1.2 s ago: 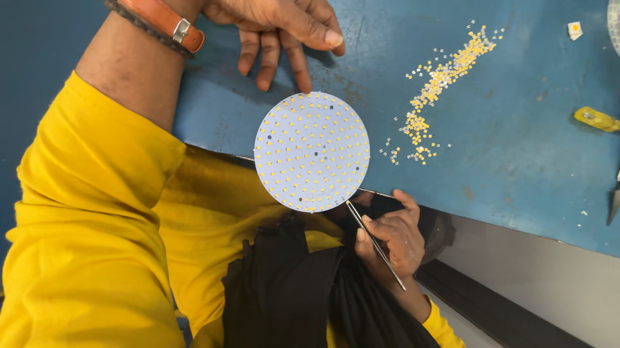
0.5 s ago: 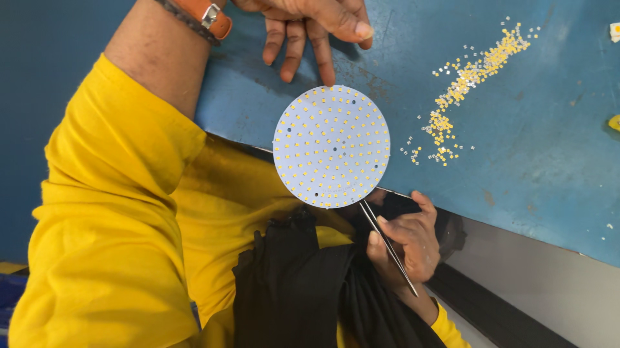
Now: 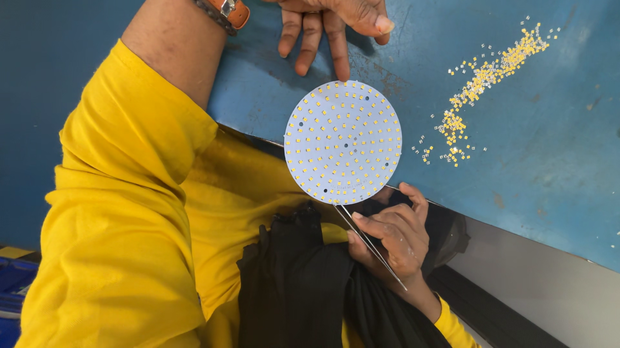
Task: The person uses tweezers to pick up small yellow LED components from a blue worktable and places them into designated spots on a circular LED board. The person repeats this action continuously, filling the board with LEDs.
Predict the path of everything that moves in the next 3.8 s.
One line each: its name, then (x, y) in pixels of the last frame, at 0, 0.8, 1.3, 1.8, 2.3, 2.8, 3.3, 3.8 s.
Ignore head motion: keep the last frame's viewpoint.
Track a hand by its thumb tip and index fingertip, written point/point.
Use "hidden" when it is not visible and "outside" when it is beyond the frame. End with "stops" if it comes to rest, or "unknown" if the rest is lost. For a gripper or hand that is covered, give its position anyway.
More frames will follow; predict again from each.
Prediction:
metal tweezers: (373, 247) (445, 223) (451, 228) (450, 227) (443, 228) (396, 252) (386, 250) (403, 237)
small yellow LED chip: hidden (420, 180) (423, 180) (423, 180) (423, 180) (371, 203) hidden hidden
left hand: (386, 30)/(372, 32) (368, 47)/(360, 44) (354, 52)/(350, 48) (355, 54)/(351, 48) (355, 49)/(353, 51) (375, 36)/(362, 39) (377, 34)/(365, 37) (374, 37)/(359, 36)
right hand: (346, 226)/(357, 218) (429, 203)/(438, 200) (434, 205)/(444, 203) (432, 205)/(443, 203) (425, 206)/(437, 202) (379, 228)/(389, 229) (370, 225)/(381, 227) (381, 217)/(394, 213)

